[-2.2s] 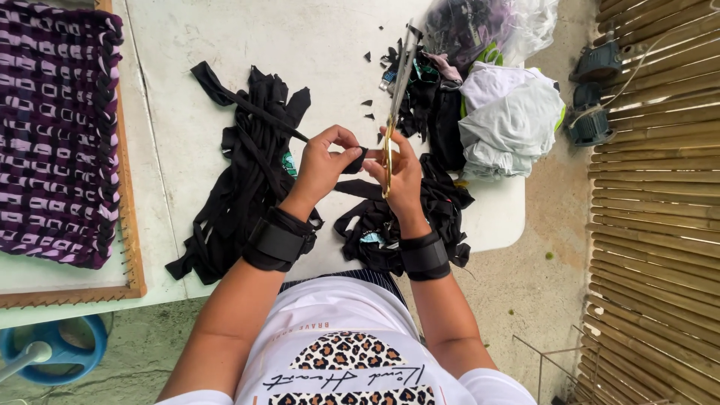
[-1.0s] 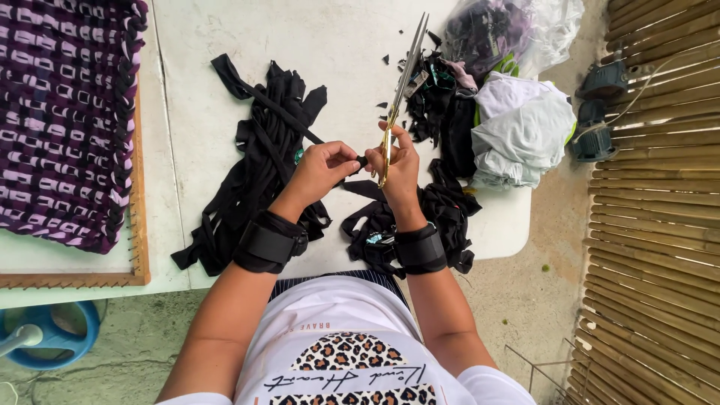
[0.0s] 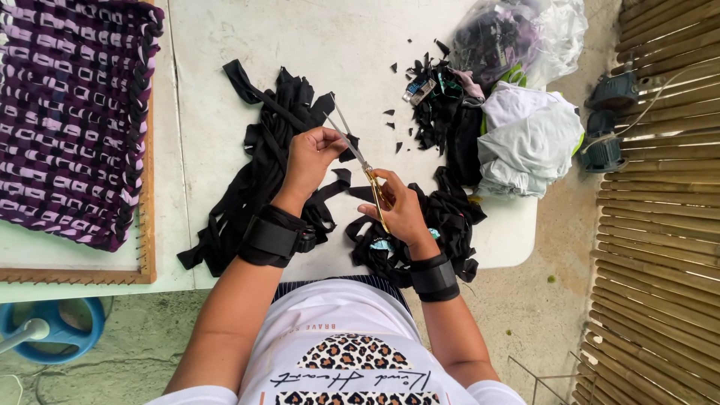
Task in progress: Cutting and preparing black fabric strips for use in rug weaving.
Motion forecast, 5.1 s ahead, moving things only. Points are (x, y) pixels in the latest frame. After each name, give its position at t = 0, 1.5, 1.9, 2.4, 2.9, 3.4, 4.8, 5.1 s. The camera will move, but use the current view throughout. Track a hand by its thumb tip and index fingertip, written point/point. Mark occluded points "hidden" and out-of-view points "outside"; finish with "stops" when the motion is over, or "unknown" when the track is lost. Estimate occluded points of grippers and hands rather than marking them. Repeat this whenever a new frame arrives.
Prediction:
gold-handled scissors: (368, 170) (409, 158) (401, 154) stops
black fabric strip: (290, 118) (293, 120) (304, 131) (342, 173) (378, 174) (356, 204) (295, 186) (298, 187)
black fabric strip: hidden hidden hidden hidden hidden (284, 175) (280, 196) (275, 193)
left hand: (345, 142)/(346, 140) (282, 130)/(277, 130) (349, 182)/(338, 170) (318, 184)/(311, 173) (286, 214)/(288, 209) (296, 181)/(290, 168) (285, 178)/(285, 178) (278, 172)/(280, 174)
right hand: (357, 210)/(372, 175) (406, 188)/(414, 165) (366, 183)/(361, 172) (389, 174)/(387, 171) (481, 147)/(479, 148) (366, 173)/(364, 171) (289, 192)/(288, 165) (288, 179)/(286, 177)

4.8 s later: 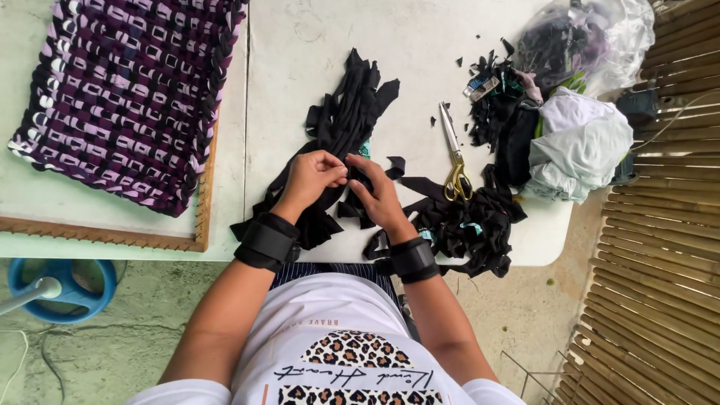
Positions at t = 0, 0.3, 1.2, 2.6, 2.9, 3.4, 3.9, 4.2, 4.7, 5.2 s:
black fabric strip: (358, 178) (355, 178) (382, 170) (393, 197) (389, 194) (389, 198) (391, 190) (392, 188) (389, 201) (386, 208)
black fabric strip: (335, 186) (330, 182) (333, 111) (304, 158) (304, 156) (309, 154) (312, 149) (314, 148) stops
left hand: (343, 168)/(342, 168) (336, 160)/(336, 163) (335, 110)/(334, 106) (374, 168)/(374, 167) (377, 165)/(374, 158) (373, 158)/(371, 156) (371, 160)/(369, 156) (376, 164)/(375, 159) (363, 146)/(363, 145) (359, 148)/(363, 148)
right hand: (351, 183)/(353, 156) (346, 169)/(342, 166) (385, 155)/(382, 157) (396, 159)/(392, 159) (382, 162)/(383, 159) (377, 161)/(376, 153) (385, 156)/(388, 156) (385, 147)/(385, 149) (373, 168)/(376, 149) (369, 163)/(371, 159)

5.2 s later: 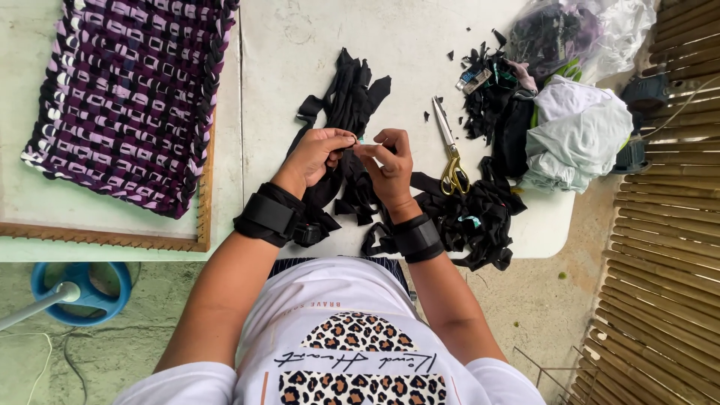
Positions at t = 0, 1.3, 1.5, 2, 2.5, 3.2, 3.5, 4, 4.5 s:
left hand: (349, 139)/(352, 139) (358, 151)/(363, 144) (358, 147)/(359, 145) (359, 154)/(355, 151) (352, 144)/(350, 143) (356, 140)/(353, 140) (351, 140)/(354, 147) (357, 150)/(356, 151) (353, 144)/(349, 147)

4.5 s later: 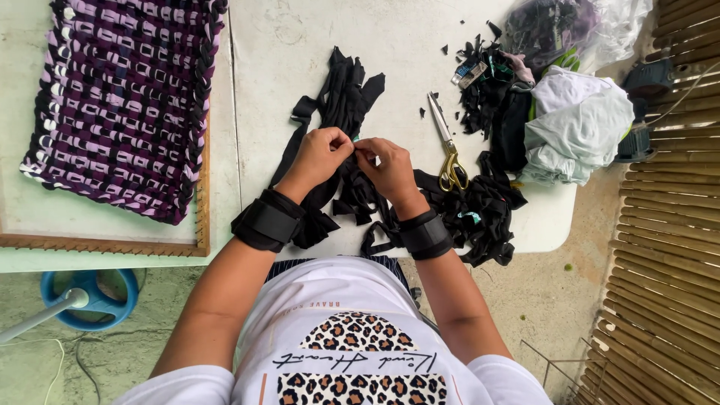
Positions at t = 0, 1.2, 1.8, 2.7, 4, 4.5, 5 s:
black fabric strip: (294, 141) (296, 142) (297, 144) (299, 137) (311, 137) (312, 135) (291, 141)
left hand: (352, 144)/(348, 148) (356, 144)/(350, 142) (352, 144)/(349, 140) (356, 173)/(347, 176) (363, 174)/(354, 183) (364, 175)/(365, 178) (376, 165)/(371, 160)
right hand: (359, 155)/(358, 144) (363, 147)/(367, 146) (372, 153)/(370, 157) (361, 174)/(366, 186) (366, 176)/(369, 181) (377, 170)/(371, 162) (379, 155)/(376, 161)

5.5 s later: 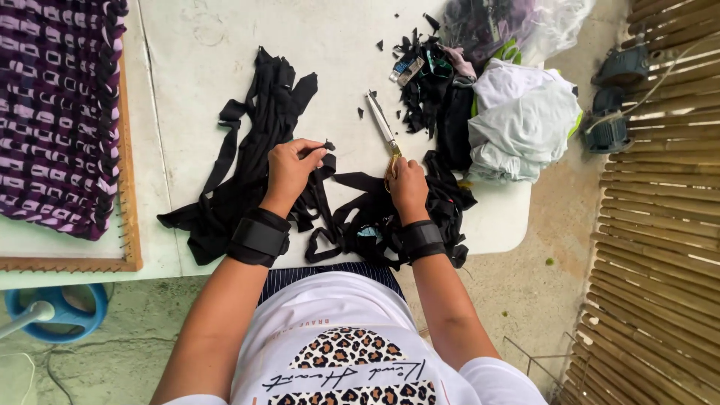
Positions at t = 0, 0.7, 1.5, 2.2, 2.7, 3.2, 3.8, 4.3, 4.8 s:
gold-handled scissors: (393, 145) (377, 162) (353, 168) (348, 121) (331, 108) (346, 108) (345, 163) (354, 165) (402, 155)
black fabric strip: (322, 199) (317, 204) (318, 206) (327, 195) (332, 197) (340, 195) (340, 203) (338, 200) (334, 175)
black fabric strip: (225, 152) (221, 159) (222, 157) (233, 147) (244, 146) (253, 154) (253, 154) (245, 154) (246, 157)
left hand: (325, 149)/(324, 147) (318, 138)/(320, 137) (330, 143)/(330, 144) (322, 145)/(335, 135) (324, 144)/(335, 125) (330, 144)/(334, 135) (335, 135)/(335, 130) (343, 135)/(344, 131) (309, 142)/(305, 133)
right hand: (394, 176)/(398, 167) (385, 188)/(393, 153) (365, 202)/(362, 170) (345, 155)/(352, 126) (327, 133)/(340, 115) (338, 141)/(354, 114) (342, 199)/(354, 170) (347, 196)/(355, 170) (390, 182)/(406, 157)

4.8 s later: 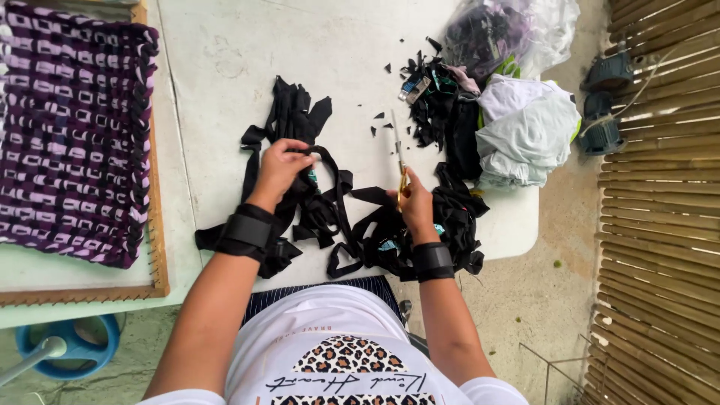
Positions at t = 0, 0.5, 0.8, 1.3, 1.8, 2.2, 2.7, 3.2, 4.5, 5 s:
black fabric strip: (336, 187) (308, 195) (322, 198) (242, 161) (306, 175) (301, 172) (299, 174) (316, 168) (276, 169) (259, 178)
black fabric strip: (250, 174) (236, 139) (231, 151) (225, 193) (227, 191) (247, 184) (182, 121) (167, 132) stops
left hand: (311, 157)/(307, 148) (253, 172)/(255, 153) (288, 176)/(303, 163) (61, 136)/(18, 97) (201, 161)/(203, 139) (232, 201)/(227, 193) (160, 122)/(162, 126) (275, 187)/(281, 168) (205, 157)/(207, 154) (170, 180)/(168, 182)
right hand: (391, 192)/(405, 167) (396, 191)/(406, 158) (312, 192)/(314, 142) (370, 195)/(367, 195) (395, 178)/(386, 182) (377, 187)/(365, 191) (359, 178)/(345, 192) (372, 176)/(357, 189) (350, 182)/(353, 190) (345, 174)/(348, 174)

